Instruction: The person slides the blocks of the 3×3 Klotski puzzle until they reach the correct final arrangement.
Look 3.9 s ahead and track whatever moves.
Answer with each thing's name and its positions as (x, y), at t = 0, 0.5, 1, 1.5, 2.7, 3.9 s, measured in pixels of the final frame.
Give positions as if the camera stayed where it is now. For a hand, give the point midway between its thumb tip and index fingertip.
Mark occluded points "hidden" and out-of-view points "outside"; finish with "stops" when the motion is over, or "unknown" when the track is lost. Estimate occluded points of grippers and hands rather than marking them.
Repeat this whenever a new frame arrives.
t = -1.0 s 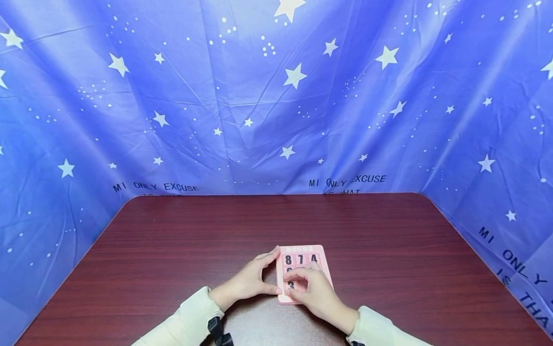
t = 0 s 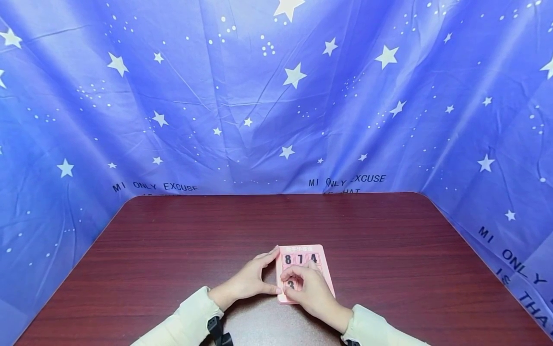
pink number 3 tile: (291, 286) (293, 286) (293, 286) hidden (306, 286) (305, 287)
right hand: (288, 288) (289, 287) (289, 289) (291, 290) (307, 285) (300, 276)

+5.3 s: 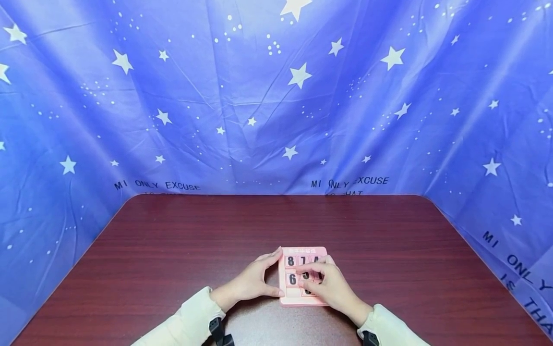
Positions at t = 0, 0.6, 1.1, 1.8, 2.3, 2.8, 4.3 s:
pink number 8 tile: (290, 261) (290, 261) (290, 261) (291, 261) (291, 261) (292, 268) (292, 275)
right hand: (302, 280) (302, 287) (304, 272) (301, 261) (300, 261) (301, 266) (311, 261)

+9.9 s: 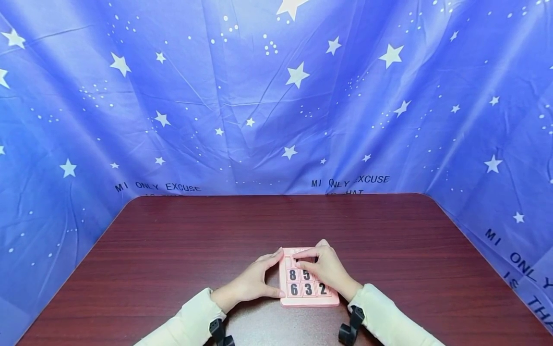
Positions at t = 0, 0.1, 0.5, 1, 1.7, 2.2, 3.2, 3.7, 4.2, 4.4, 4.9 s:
pink number 4 tile: hidden hidden hidden hidden (317, 261) (317, 261) (304, 262) stops
pink number 1 tile: (320, 275) (320, 275) (320, 275) (320, 275) (320, 275) (320, 275) (320, 275) (320, 275) (320, 274) (320, 272) (318, 262)
right hand: (300, 263) (300, 263) (297, 263) (295, 262) (322, 259) (326, 262) (313, 263) (317, 261) (324, 274) (325, 273) (321, 263)

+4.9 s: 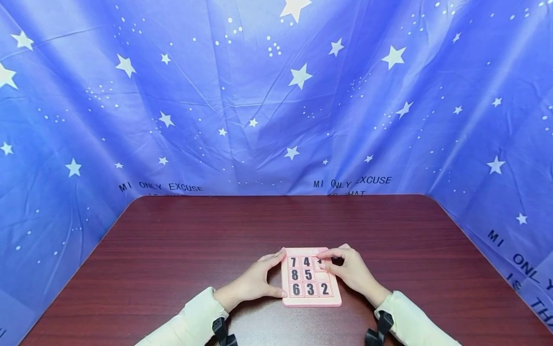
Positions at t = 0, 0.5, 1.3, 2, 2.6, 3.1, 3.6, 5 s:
pink number 2 tile: (325, 288) (325, 288) (325, 288) (325, 287) (324, 287) (322, 279) (322, 274) (322, 273)
right hand: (324, 263) (323, 259) (327, 287) (326, 284) (329, 288) (326, 279) (325, 274) (310, 290)

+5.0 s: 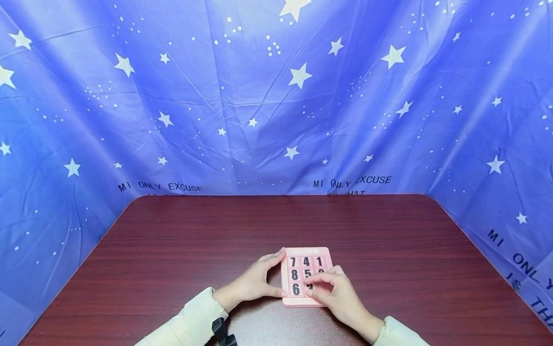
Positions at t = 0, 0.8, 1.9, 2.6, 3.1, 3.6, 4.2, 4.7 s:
pink number 3 tile: (310, 289) (310, 289) (311, 289) (324, 289) (325, 289) hidden hidden hidden
right hand: (310, 290) (311, 290) (308, 293) (321, 291) (311, 294) (295, 292) (290, 291) (295, 292)

